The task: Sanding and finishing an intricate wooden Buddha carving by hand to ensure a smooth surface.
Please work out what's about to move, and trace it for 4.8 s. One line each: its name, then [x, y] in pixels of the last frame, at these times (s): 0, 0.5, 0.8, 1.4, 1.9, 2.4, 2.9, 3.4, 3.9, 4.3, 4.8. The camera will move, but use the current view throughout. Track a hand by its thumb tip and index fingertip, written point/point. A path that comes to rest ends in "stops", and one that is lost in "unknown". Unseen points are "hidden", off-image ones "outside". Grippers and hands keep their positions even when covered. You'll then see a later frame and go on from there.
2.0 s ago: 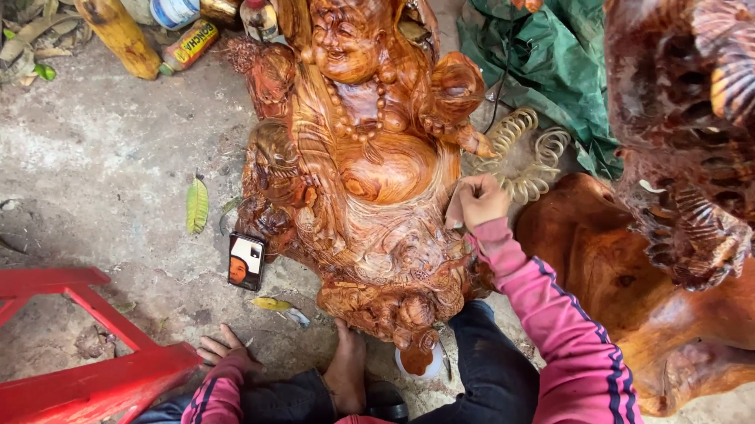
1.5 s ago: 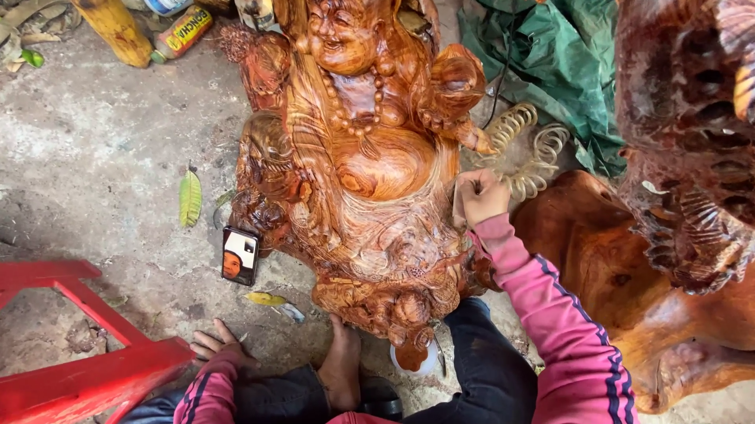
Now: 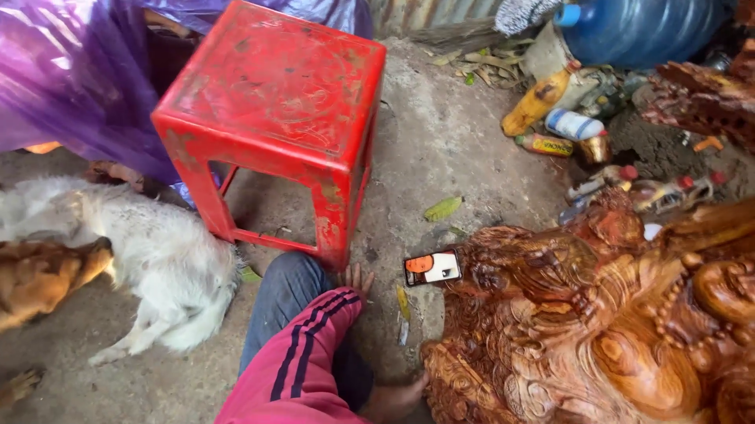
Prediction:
small folded piece of sandpaper: hidden outside outside outside outside outside outside outside [660, 421] outside outside
left hand: [374, 282]/[383, 262] [358, 317]/[377, 268] [351, 313]/[372, 256] [343, 311]/[369, 256] [344, 311]/[371, 254] [351, 312]/[376, 253] [349, 311]/[375, 254] [348, 308]/[374, 252] [347, 308]/[375, 250] [348, 308]/[374, 252] [343, 316]/[369, 260]

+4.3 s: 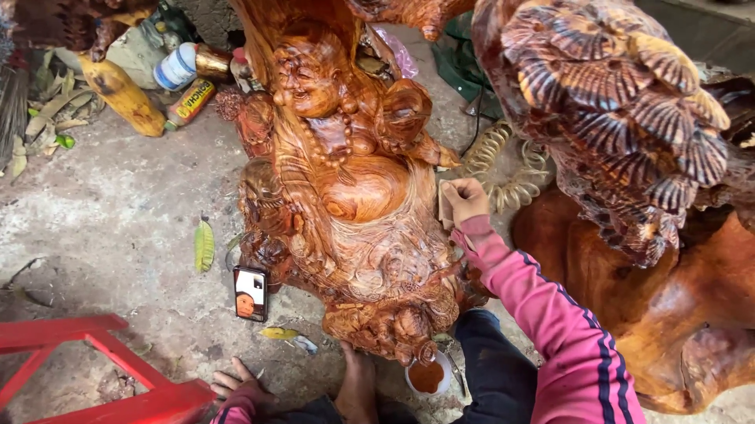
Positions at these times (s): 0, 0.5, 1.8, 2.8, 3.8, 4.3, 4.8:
small folded piece of sandpaper: [445, 204] [436, 206] [428, 194] [424, 183] [446, 187] [420, 185] [424, 181]
right hand: [444, 185]/[450, 189] [432, 191]/[437, 187] [434, 216]/[425, 195] [441, 203]/[427, 175] [452, 199]/[444, 187] [425, 223]/[424, 185] [429, 219]/[427, 185]

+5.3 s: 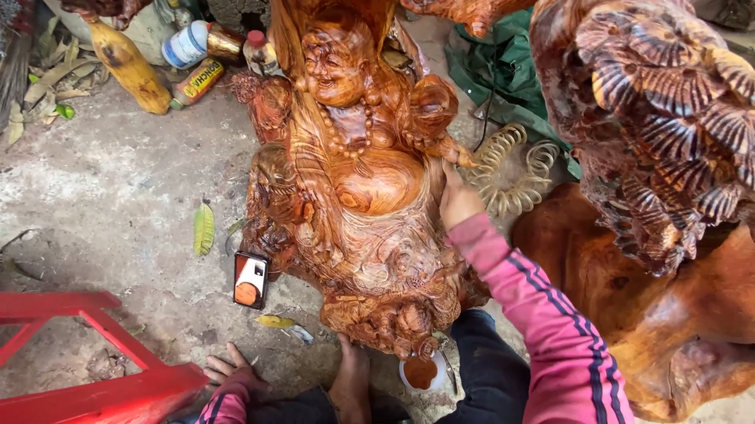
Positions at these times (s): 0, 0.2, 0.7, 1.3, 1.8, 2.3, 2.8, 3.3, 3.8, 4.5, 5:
small folded piece of sandpaper: [441, 172] [441, 174] [443, 179] [435, 179] [440, 178] [442, 179] [446, 188] [446, 200] [448, 214] [451, 218] [459, 219]
right hand: [446, 180]/[446, 182] [450, 208]/[451, 175] [451, 209]/[451, 179] [448, 201]/[445, 166] [454, 200]/[451, 171] [455, 210]/[452, 179] [456, 223]/[454, 193] [456, 224]/[454, 195] [460, 246]/[452, 204] [461, 237]/[455, 210] [465, 253]/[462, 210]

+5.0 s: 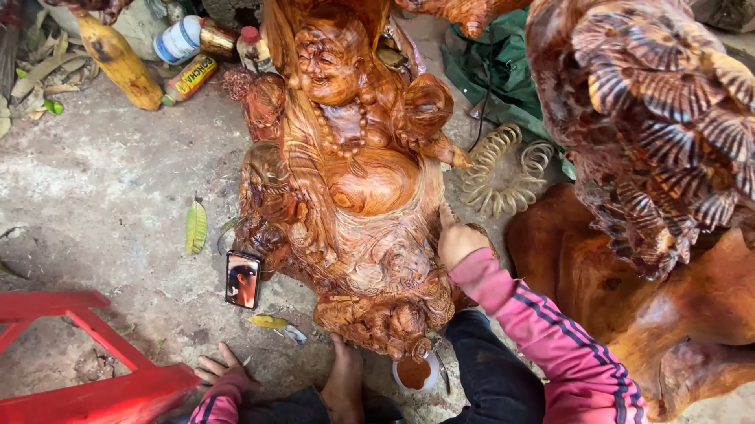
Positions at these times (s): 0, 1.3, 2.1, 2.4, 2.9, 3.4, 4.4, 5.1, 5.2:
small folded piece of sandpaper: [445, 212] [444, 212] [444, 222] [462, 221] [448, 223] [473, 225] [451, 222] [450, 216] [449, 214]
right hand: [451, 246]/[448, 203] [453, 235]/[444, 208] [468, 245]/[445, 221] [483, 239]/[467, 218] [445, 271]/[451, 216] [475, 230]/[491, 238] [454, 215]/[459, 213] [453, 211]/[454, 210] [452, 209]/[453, 208]

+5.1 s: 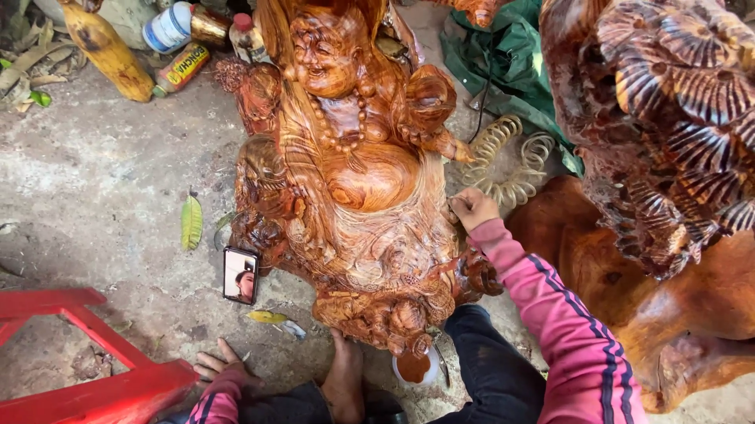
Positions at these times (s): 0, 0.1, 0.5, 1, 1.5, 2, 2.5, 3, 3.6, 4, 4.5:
small folded piece of sandpaper: [452, 207] [451, 205] [448, 205] [449, 209] [458, 210] [447, 203] [449, 214] [450, 217] [445, 223] stops
right hand: [454, 202]/[456, 201] [454, 201]/[455, 199] [452, 198]/[452, 200] [453, 204]/[453, 198] [462, 210]/[458, 206] [452, 202]/[451, 196] [455, 217]/[455, 218] [455, 221]/[453, 217] [451, 224]/[451, 220] [451, 226]/[447, 219] [455, 228]/[453, 222]

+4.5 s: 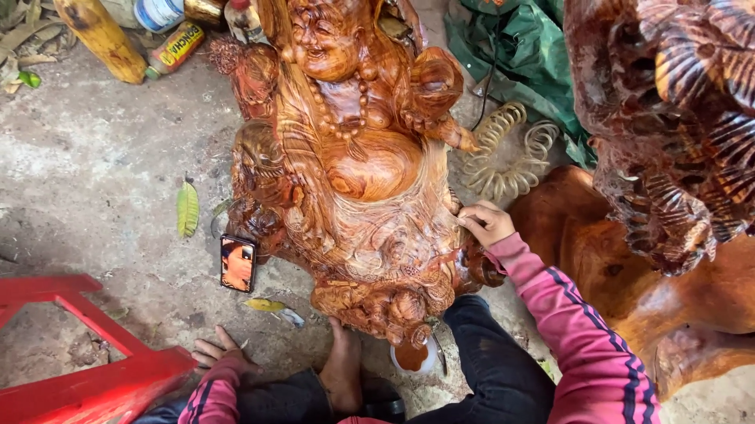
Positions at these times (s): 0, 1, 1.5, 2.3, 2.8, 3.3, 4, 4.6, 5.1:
small folded piece of sandpaper: [457, 216] [437, 209] [440, 208] [404, 251] [390, 277] [386, 280] [366, 277] hidden hidden
left hand: [262, 373]/[212, 323] [261, 372]/[212, 322] [264, 369]/[217, 322] [268, 373]/[221, 326] [225, 348]/[210, 325] [225, 350]/[209, 326] [224, 351]/[203, 327] [251, 349]/[221, 323] [234, 344]/[208, 336]
right hand: [462, 221]/[460, 215] [439, 209]/[438, 205] [438, 208]/[441, 205] [408, 250]/[405, 248] [394, 272]/[392, 272] [387, 283]/[388, 281] [365, 278]/[376, 284] [392, 333]/[384, 315] [382, 370]/[381, 363]

